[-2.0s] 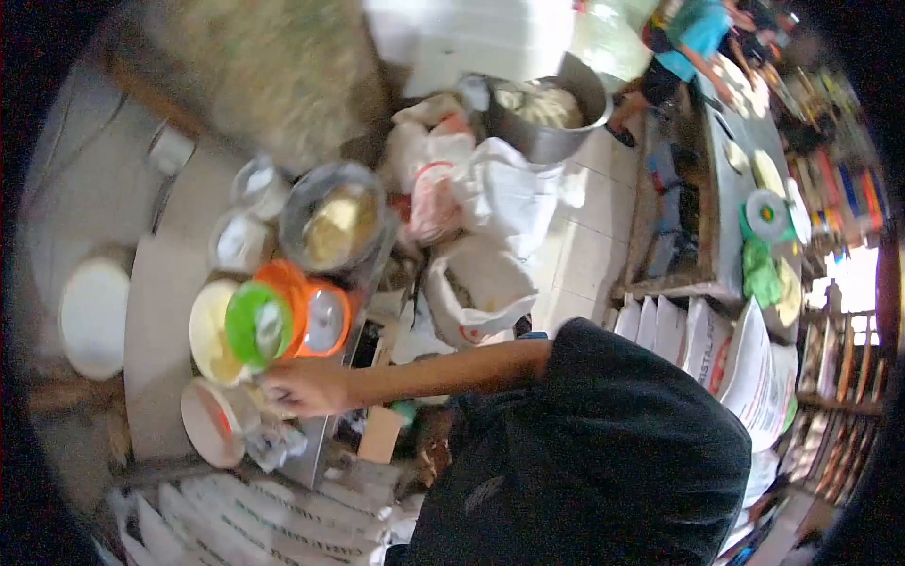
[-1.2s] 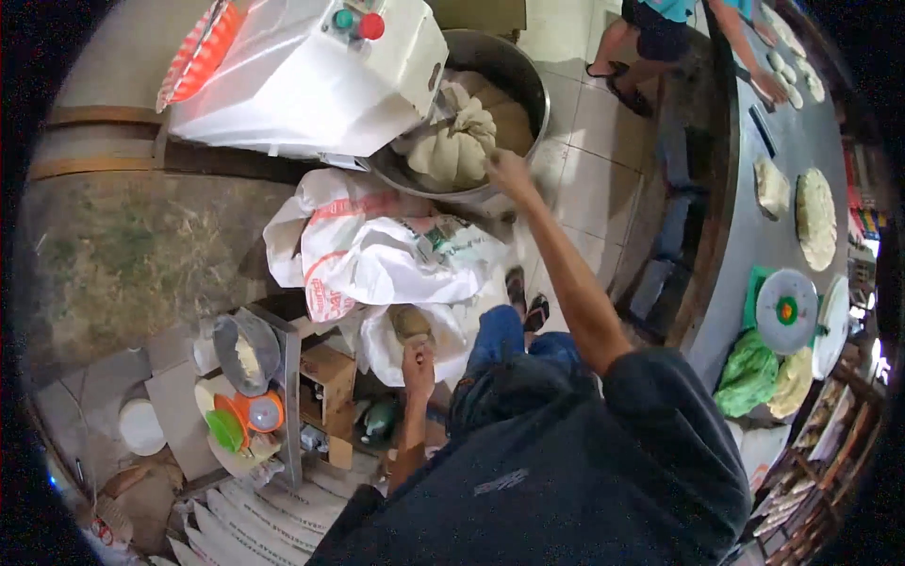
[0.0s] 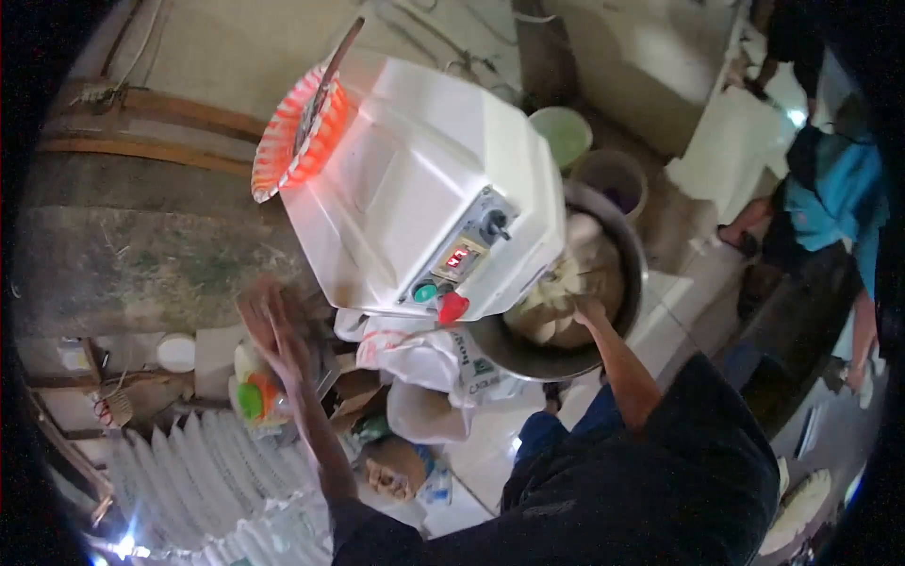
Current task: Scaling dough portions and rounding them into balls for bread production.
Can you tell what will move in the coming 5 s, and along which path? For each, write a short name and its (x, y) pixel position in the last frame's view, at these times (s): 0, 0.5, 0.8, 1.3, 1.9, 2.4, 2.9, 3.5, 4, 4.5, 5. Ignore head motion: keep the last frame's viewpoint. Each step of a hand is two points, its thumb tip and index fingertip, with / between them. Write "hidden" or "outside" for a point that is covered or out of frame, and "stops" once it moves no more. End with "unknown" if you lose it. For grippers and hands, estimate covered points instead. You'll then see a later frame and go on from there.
orange bowl with striped rim: (300, 134) (338, 90) (327, 88) (396, 56) outside stops
large metal spoon with wooden handle: (325, 88) (325, 88) (325, 88) (462, 39) outside hidden outside outside (612, 517) (577, 505) (590, 504)
large lump of dough: (762, 480) (762, 480) (762, 480) (762, 480) (762, 480) (762, 480) (758, 486) (650, 473) (578, 320) hidden hidden
blue plastic-lined box of shortening: (629, 475) (629, 475) (629, 475) hidden hidden hidden hidden hidden hidden (622, 486) (611, 464)
left hand: (279, 295)/(268, 278) (306, 136)/(296, 120) (313, 122)/(297, 110) (299, 148)/(316, 128) outside outside (738, 496)/(767, 462) (647, 488)/(667, 467) (584, 421)/(585, 413) (623, 451)/(627, 451) (600, 407)/(596, 408)
right hand: (578, 308)/(581, 300) (654, 370)/(660, 370) (631, 442)/(633, 440) (648, 534)/(652, 531) outside outside outside outside (559, 526)/(559, 529) (534, 516)/(534, 516) (557, 515)/(553, 518)

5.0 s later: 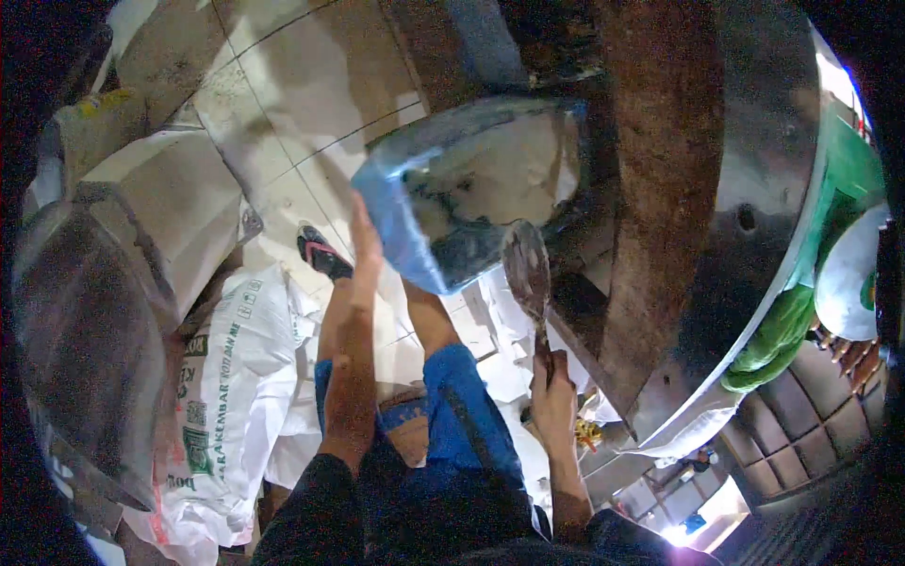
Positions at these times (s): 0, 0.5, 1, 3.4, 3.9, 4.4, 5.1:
large metal spoon with wooden handle: (534, 297) (516, 250) (489, 227) (471, 433) (819, 475) hidden hidden
blue plastic-lined box of shortening: (474, 187) (404, 205) (409, 204) (477, 167) hidden hidden hidden
left hand: (338, 197)/(353, 194) (274, 202)/(277, 193) (279, 196)/(307, 204) (345, 259)/(333, 234) unknown
right hand: (532, 361)/(536, 362) (519, 301)/(538, 300) (482, 248)/(490, 244) (439, 437)/(446, 426) (799, 525)/(798, 504) unknown

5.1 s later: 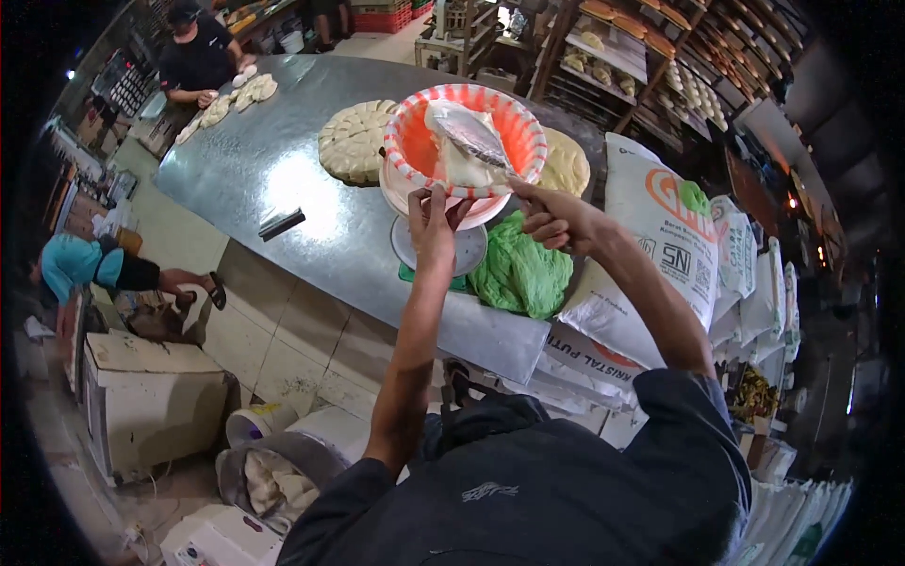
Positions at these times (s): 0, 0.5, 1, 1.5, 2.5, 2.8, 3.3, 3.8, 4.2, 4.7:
orange bowl with striped rim: (465, 140) (462, 139) (450, 151) (454, 151) (286, 220) (143, 529) outside outside hidden hidden
large metal spoon with wooden handle: (484, 151) (605, 229) (610, 323) (606, 313) (354, 178) (129, 490) outside outside hidden hidden
scoop of white shortening: (464, 147) (463, 141) (465, 145) (467, 143) (302, 216) (145, 472) outside hidden hidden hidden
green dial scale with white tray: (441, 238) (441, 238) (441, 238) (441, 238) (441, 238) (441, 238) (441, 238) (441, 238) (449, 204) (475, 140)
metal dough scraper with black handle: (280, 222) (280, 222) (280, 222) (280, 222) (280, 222) (280, 222) (280, 222) (280, 222) (280, 222) (307, 228)
left hand: (438, 189)/(440, 190) (434, 173)/(438, 170) (426, 171)/(436, 172) (412, 170)/(421, 178) (275, 289)/(285, 282) (186, 518)/(186, 512) outside (171, 442)/(171, 431) (246, 305)/(243, 296) (314, 253)/(307, 235)
right hand: (525, 181)/(542, 213) (625, 309)/(622, 342) (614, 370)/(598, 392) (609, 361)/(594, 385) (403, 205)/(426, 198) (276, 251)/(277, 251) (314, 418)/(327, 408) (346, 319)/(369, 310) (430, 228)/(488, 229) (396, 236)/(407, 245)

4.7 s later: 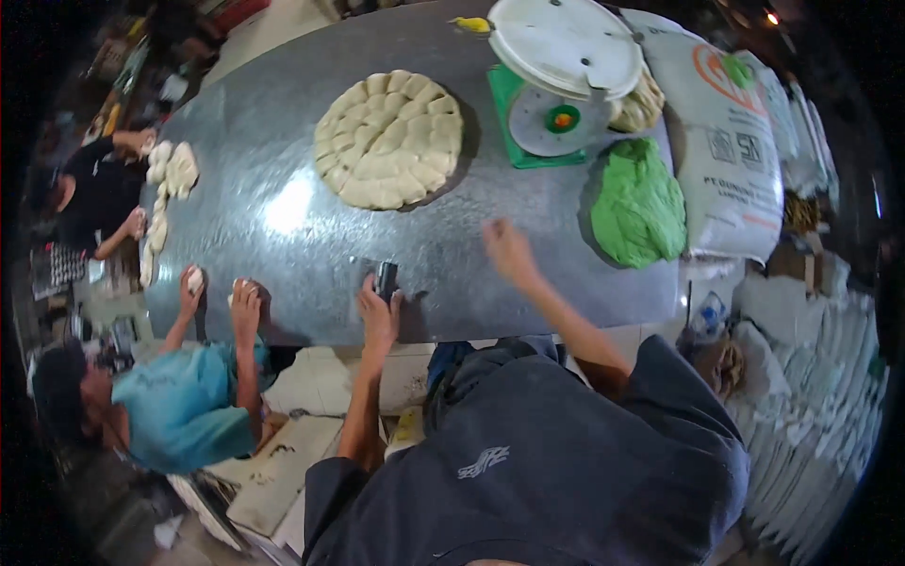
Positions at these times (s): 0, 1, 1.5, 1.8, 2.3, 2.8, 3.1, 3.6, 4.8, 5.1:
metal dough scraper with black handle: (385, 279) (620, 228) (620, 217) (634, 196) stops
dough portion: hidden (448, 170) (374, 273) (356, 282) (335, 282) (346, 275) (323, 264) (347, 260) (342, 276) (364, 233)
dough portion: hidden hidden hidden hidden (478, 180) (491, 246) (520, 256) (510, 245) (550, 258) (524, 239)
left hand: (402, 291)/(376, 274) (421, 212)/(393, 220) (373, 278)/(350, 260) (378, 291)/(355, 273) (353, 281)/(331, 271) (357, 238)/(347, 242) (324, 260)/(311, 254) (343, 257)/(342, 259) (358, 286)/(342, 280) (377, 231)/(359, 227)
right hand: (492, 225)/(504, 225) (452, 172)/(462, 161) (622, 225)/(635, 218) (643, 202)/(653, 198) (474, 205)/(486, 183) (493, 202)/(507, 201) (529, 254)/(538, 240) (511, 258)/(521, 260) (543, 260)/(557, 257) (508, 224)/(525, 221)

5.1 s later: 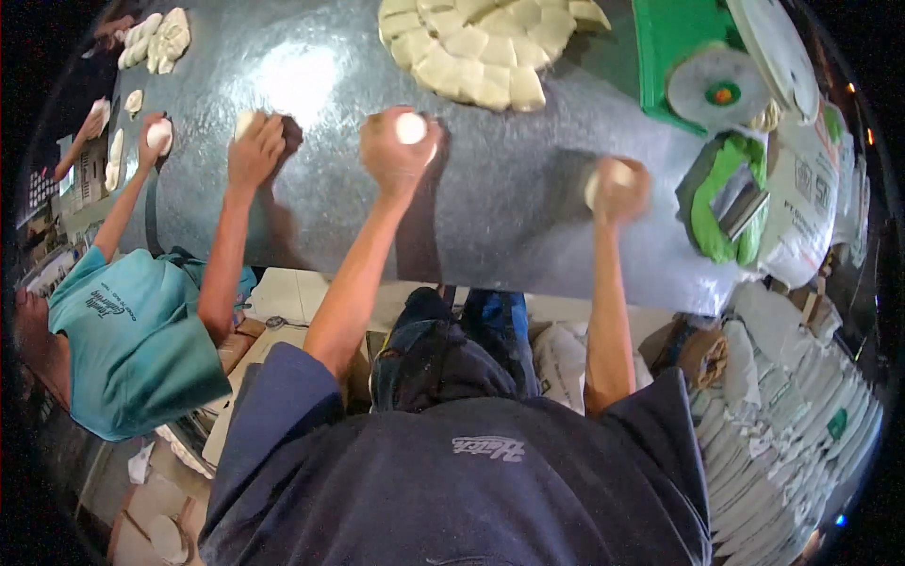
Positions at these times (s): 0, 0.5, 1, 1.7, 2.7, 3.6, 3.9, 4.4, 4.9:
dough portion: (410, 132) (388, 171) (368, 170) (433, 207) (455, 168) stops
dough portion: (608, 187) (631, 231) (625, 228) (544, 242) (509, 180) stops
dough portion: hidden hidden hidden hidden (578, 10) (359, 160) (379, 117) (346, 181) (364, 231)
dough portion: hidden hidden hidden hidden hidden (609, 177) (611, 161) (593, 204) (577, 242)
left hand: (431, 132)/(407, 123) (397, 164)/(380, 152) (375, 160)/(350, 152) (461, 219)/(417, 178) (484, 134)/(460, 113) (388, 178)/(360, 161) (390, 100)/(376, 111) (360, 162)/(343, 153) (366, 170)/(356, 172)
right hand: (595, 163)/(614, 167) (641, 209)/(648, 207) (634, 226)/(648, 216) (526, 246)/(567, 225) (580, 31)/(590, 30) (613, 180)/(630, 181) (626, 144)/(628, 153) (602, 202)/(611, 198) (579, 206)/(585, 208)

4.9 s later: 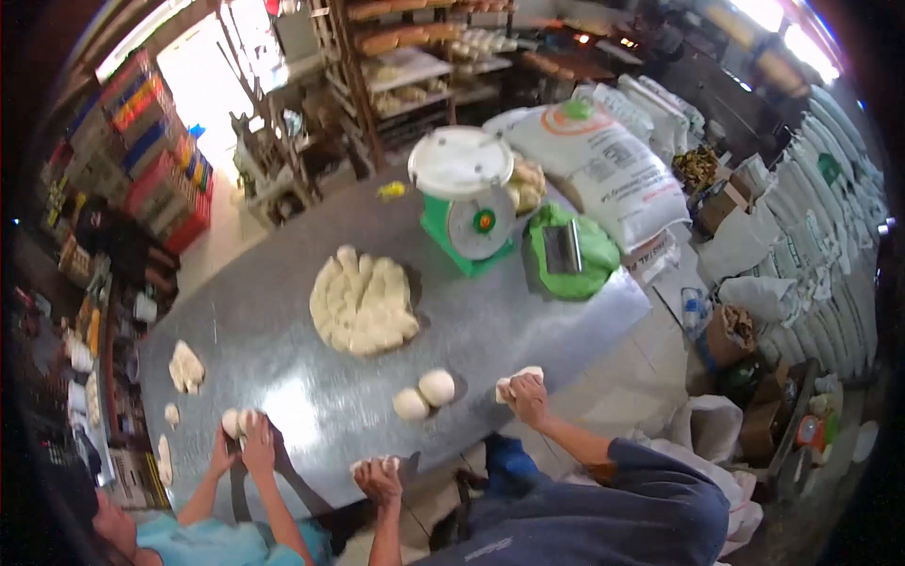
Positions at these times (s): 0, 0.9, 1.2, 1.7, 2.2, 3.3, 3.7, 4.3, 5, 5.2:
dough portion: (376, 466) (341, 429) (330, 400) (340, 431) (383, 446) (406, 390) stops
dough portion: (519, 382) (531, 325) (518, 309) (547, 339) (515, 391) (434, 374) stops
dough portion: hidden hidden hidden hidden hidden (390, 276) (402, 288) (405, 321) (310, 413) (337, 423)
dough portion: hidden hidden hidden hidden hidden hidden hidden hidden (550, 281) (528, 326)
left hand: (358, 429)/(355, 435) (353, 425)/(337, 424) (342, 393)/(323, 398) (347, 430)/(328, 430) (394, 435)/(371, 426) (380, 396)/(356, 398) (390, 337)/(374, 334) (420, 342)/(387, 309) (322, 419)/(299, 410) (360, 428)/(325, 429)
right hand: (505, 361)/(513, 359) (525, 321)/(543, 313) (516, 300)/(528, 296) (541, 335)/(553, 322) (509, 380)/(512, 362) (441, 332)/(451, 319) (419, 292)/(424, 282) (459, 296)/(462, 284) (562, 268)/(560, 268) (538, 327)/(550, 312)

